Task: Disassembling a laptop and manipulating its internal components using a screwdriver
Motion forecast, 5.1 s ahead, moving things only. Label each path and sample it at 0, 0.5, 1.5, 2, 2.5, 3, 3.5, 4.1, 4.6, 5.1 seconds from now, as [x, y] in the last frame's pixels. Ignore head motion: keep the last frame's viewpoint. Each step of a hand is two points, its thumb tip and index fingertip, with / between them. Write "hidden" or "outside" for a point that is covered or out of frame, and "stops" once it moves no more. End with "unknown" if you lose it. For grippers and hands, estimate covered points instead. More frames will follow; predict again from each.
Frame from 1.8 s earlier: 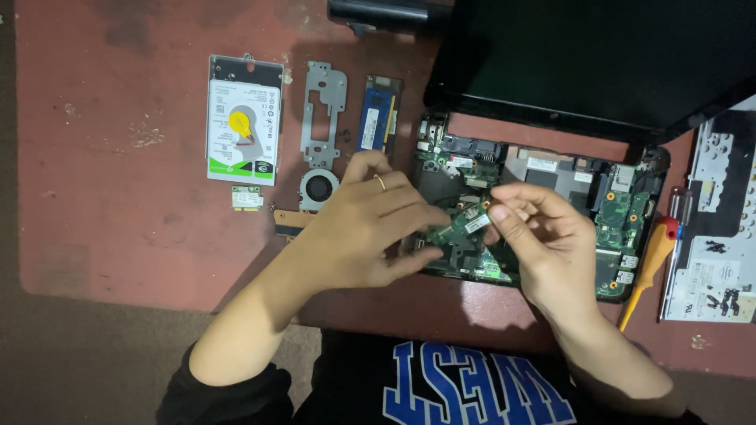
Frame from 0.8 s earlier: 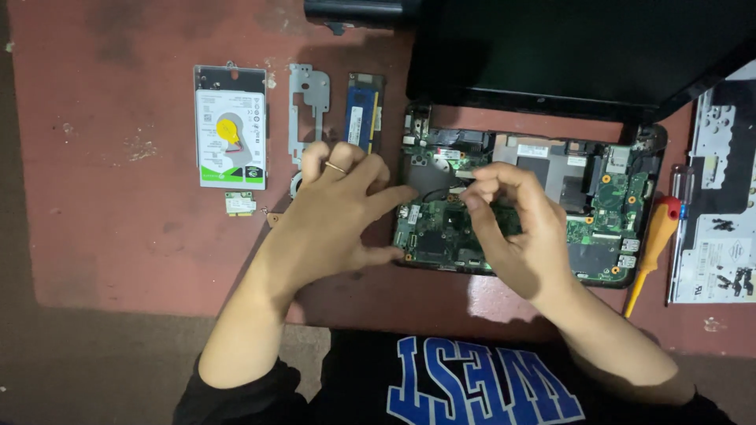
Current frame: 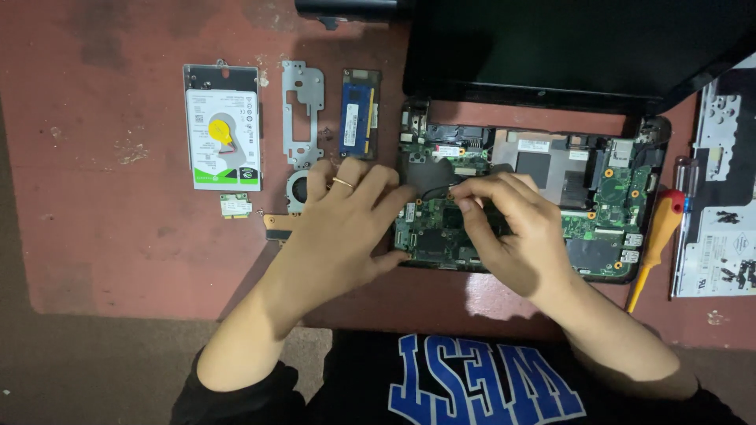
right hand: [464, 201]/[457, 193] [462, 200]/[454, 193] [458, 206]/[452, 196] [456, 207]/[450, 197] [455, 206]/[449, 197] [454, 206]/[449, 198] [454, 211]/[446, 201] [449, 213]/[442, 204] [435, 238]/[416, 218] [443, 237]/[411, 218]

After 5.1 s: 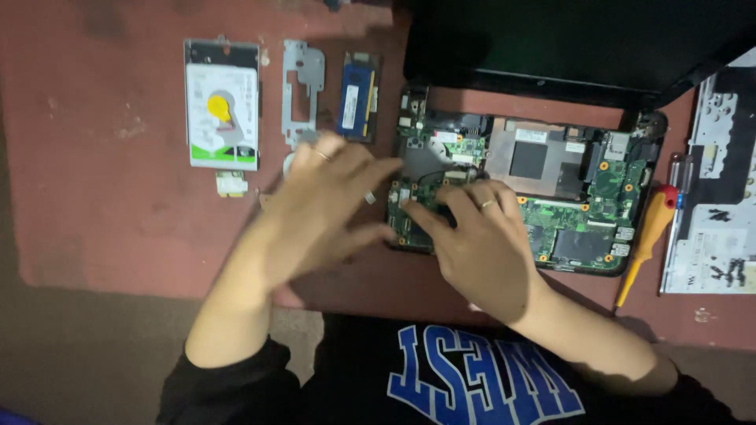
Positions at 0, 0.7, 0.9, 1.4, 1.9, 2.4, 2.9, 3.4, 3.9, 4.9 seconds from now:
short white ribbon cable: [370, 197] hidden hidden hidden hidden hidden hidden [448, 208] [445, 210] [433, 214]
left hand: [391, 235]/[400, 171] [363, 205]/[362, 200] [352, 210]/[364, 196] [373, 200]/[372, 194] [367, 203]/[369, 192] [434, 210]/[400, 219] [440, 209]/[396, 213] [445, 217]/[430, 201] [437, 207]/[437, 211] [435, 213]/[436, 208]
right hand: [438, 224]/[407, 204] [440, 207]/[425, 190] [440, 208]/[425, 189] [440, 205]/[425, 190] [438, 207]/[426, 192] [431, 218]/[432, 199] [429, 221]/[440, 203] [459, 216]/[457, 205] [456, 212]/[451, 201] [479, 195]/[472, 168]

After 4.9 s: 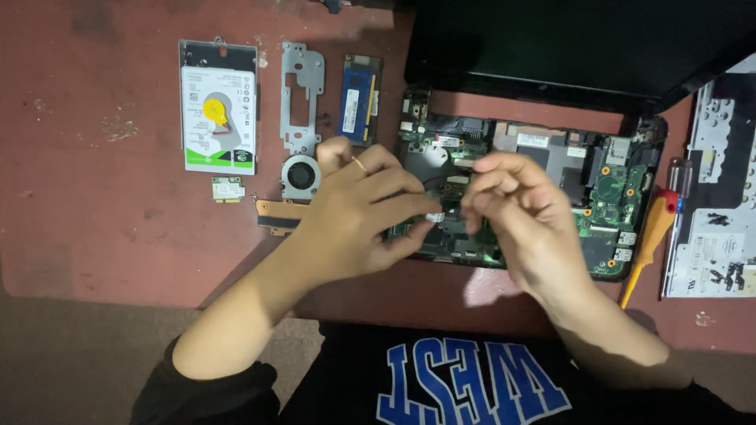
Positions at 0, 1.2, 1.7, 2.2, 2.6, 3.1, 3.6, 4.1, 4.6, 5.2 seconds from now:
short white ribbon cable: [435, 217] [404, 230] [406, 231] hidden hidden hidden [432, 235] [430, 238] [432, 246] [419, 222]
left hand: [436, 215]/[437, 211] [398, 228]/[385, 232] [398, 227]/[383, 233] [398, 218]/[392, 238] [393, 217]/[390, 238] [388, 220]/[388, 238] [431, 226]/[423, 232] [429, 221]/[423, 227] [426, 232]/[428, 233] [416, 224]/[420, 222]
right hand: [481, 197]/[474, 169] [455, 210]/[442, 205] [452, 210]/[440, 205] [448, 215]/[434, 207] [444, 218]/[432, 209] [439, 226]/[428, 213] [433, 243]/[430, 229] [436, 238]/[429, 238] [441, 243]/[429, 245] [447, 232]/[440, 227]

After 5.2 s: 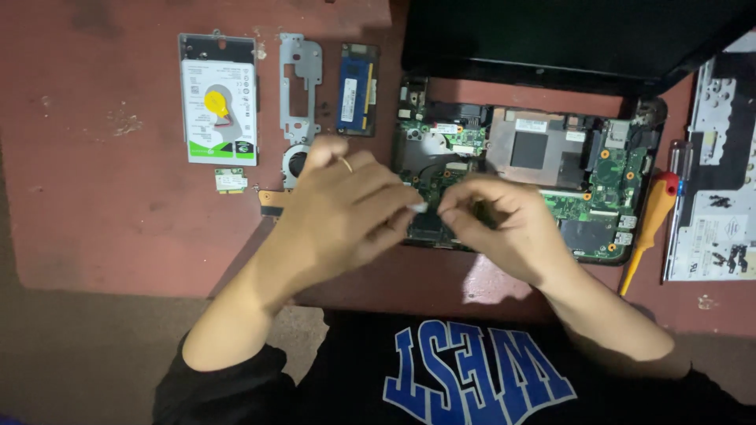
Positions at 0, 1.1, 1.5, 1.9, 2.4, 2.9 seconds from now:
short white ribbon cable: [418, 207] [403, 217] stops
left hand: [415, 208]/[419, 206] [393, 216]/[392, 218] [389, 215]/[385, 221] [390, 215]/[386, 223] [394, 217]/[394, 220] [394, 216]/[396, 220]
right hand: [447, 217]/[440, 212] [448, 198]/[440, 196] [447, 201]/[439, 198] [446, 202]/[438, 197] [432, 214]/[424, 204] [431, 214]/[424, 203]

